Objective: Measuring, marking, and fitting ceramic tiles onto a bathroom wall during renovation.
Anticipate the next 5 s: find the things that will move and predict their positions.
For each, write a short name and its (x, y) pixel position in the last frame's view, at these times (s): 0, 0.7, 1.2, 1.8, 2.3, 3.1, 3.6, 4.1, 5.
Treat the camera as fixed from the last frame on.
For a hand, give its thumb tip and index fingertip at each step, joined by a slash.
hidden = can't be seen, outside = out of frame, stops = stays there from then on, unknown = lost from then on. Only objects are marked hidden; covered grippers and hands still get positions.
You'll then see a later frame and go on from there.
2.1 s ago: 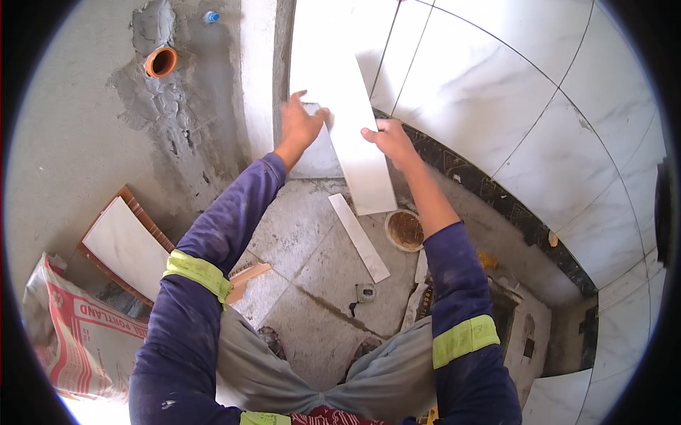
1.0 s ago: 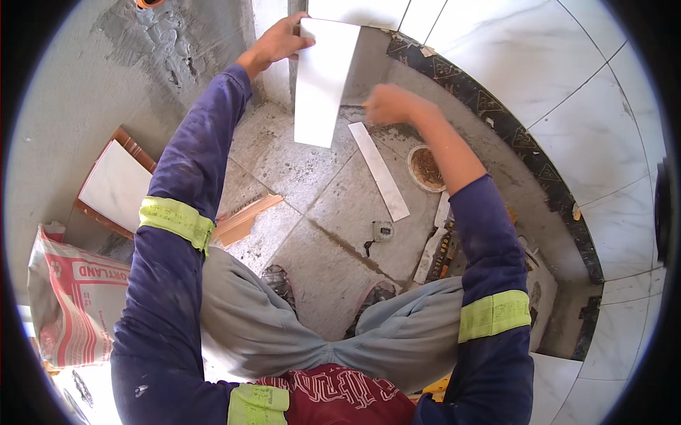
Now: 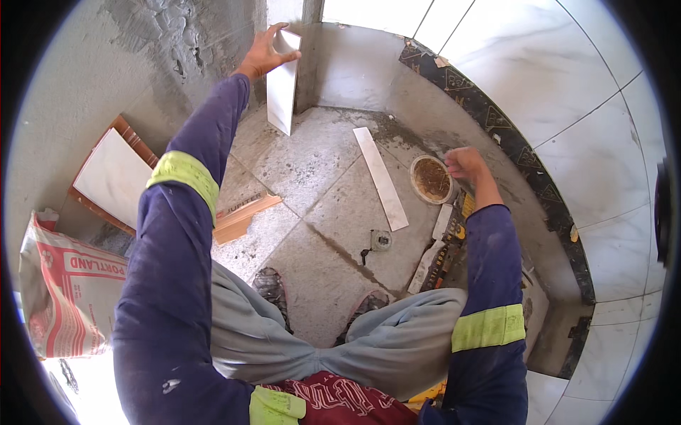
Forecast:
wide white ceramic tile piece: (282, 85) (283, 71) (288, 69) (287, 69) (289, 74) (305, 68) stops
left hand: (298, 55)/(286, 25) (300, 39)/(273, 16) (305, 33)/(281, 12) (308, 41)/(266, 23) (295, 47)/(287, 43) (309, 39)/(295, 35) (300, 42)/(291, 33) stops
right hand: (448, 153)/(446, 157) (476, 184)/(474, 187) (466, 178)/(463, 182) (465, 180)/(462, 185) (463, 173)/(461, 176) (461, 171)/(459, 173) stops

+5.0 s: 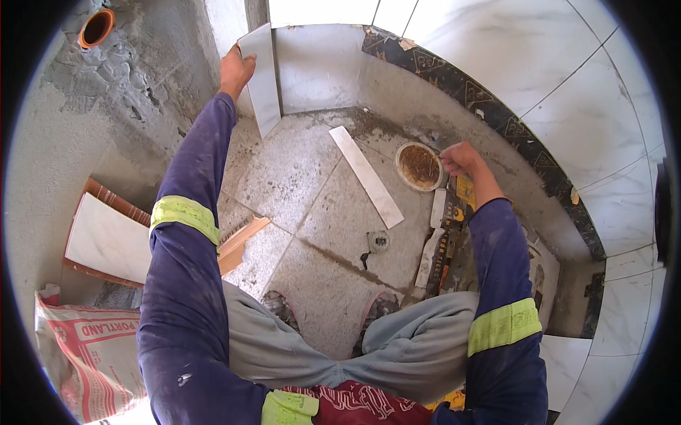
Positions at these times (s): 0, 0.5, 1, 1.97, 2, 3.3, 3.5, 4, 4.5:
right hand: (443, 153)/(442, 157) (443, 152)/(442, 156) (444, 154)/(441, 156) (453, 152)/(449, 153) stops

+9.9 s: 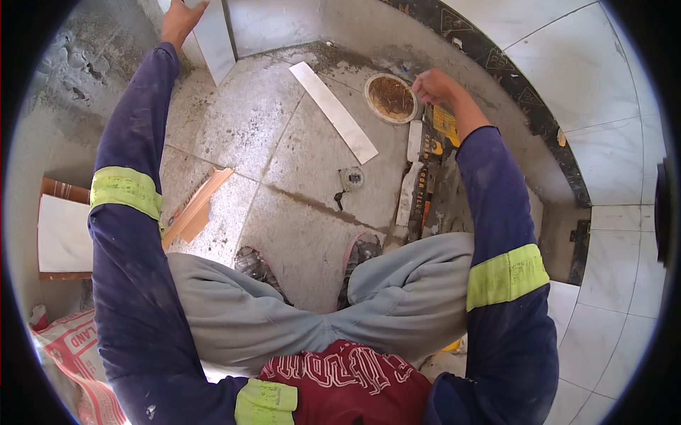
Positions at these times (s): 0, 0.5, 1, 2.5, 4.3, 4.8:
wide white ceramic tile piece: (213, 35) (222, 22) (253, 13) (199, 31) (203, 33) (205, 32)
narrow white tile strip: (334, 110) (334, 110) (334, 110) (318, 101) hidden hidden
tape measure: (351, 177) (349, 179) (314, 56) (282, 120) stops
yellow pencil: hidden (358, 158) (332, 37) (330, 91) hidden hidden
left hand: (204, 1)/(182, 1) (215, 65)/(188, 58) (239, 21)/(228, 22) (199, 19)/(183, 23) (191, 15)/(182, 15) (191, 14)/(182, 12)
right hand: (415, 87)/(414, 91) (350, 196)/(360, 180) (312, 75)/(334, 61) (316, 118)/(325, 93) unknown

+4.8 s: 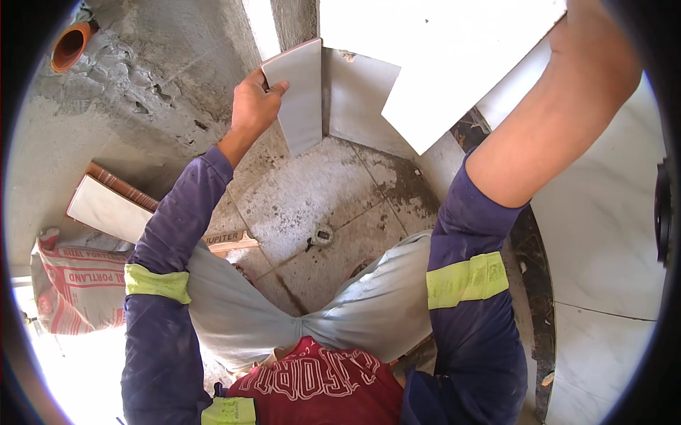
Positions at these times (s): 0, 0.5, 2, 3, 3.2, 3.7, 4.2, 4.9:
narrow white tile strip: hidden (407, 37) (231, 91) (264, 82) (261, 72) (261, 79) (263, 86) (263, 86)
left hand: (283, 82)/(277, 69) (286, 79)/(276, 67) (248, 80)/(218, 55) (279, 78)/(264, 36) (273, 73)/(264, 38) (261, 53)/(268, 49) (266, 50)/(275, 48) (267, 52)/(276, 49)

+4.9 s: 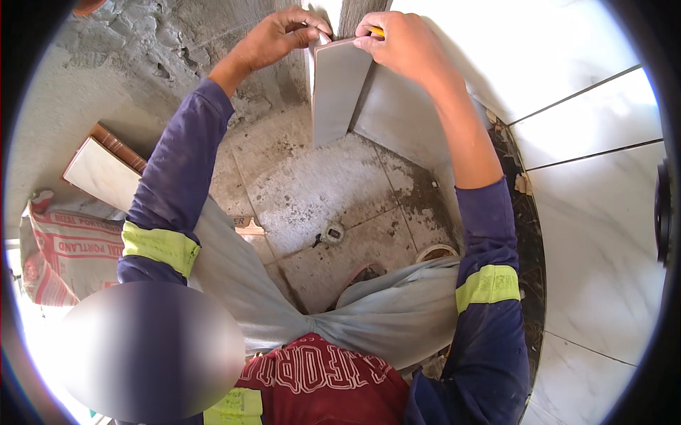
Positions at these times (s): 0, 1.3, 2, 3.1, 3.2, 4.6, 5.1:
narrow white tile strip: (311, 72) (313, 37) stops
yellow pencil: (376, 31) outside outside (365, 30) (366, 28) hidden hidden
left hand: (317, 36)/(326, 34) (320, 56)/(314, 19) (324, 58)/(317, 24) (327, 64)/(320, 20) (327, 65)/(321, 21) (321, 71)/(325, 30) (321, 70)/(326, 30)
right hand: (360, 42)/(367, 37) outside outside/(428, 5) (379, 35)/(373, 33) (378, 33)/(372, 30) (377, 35)/(381, 36) (382, 35)/(382, 38)

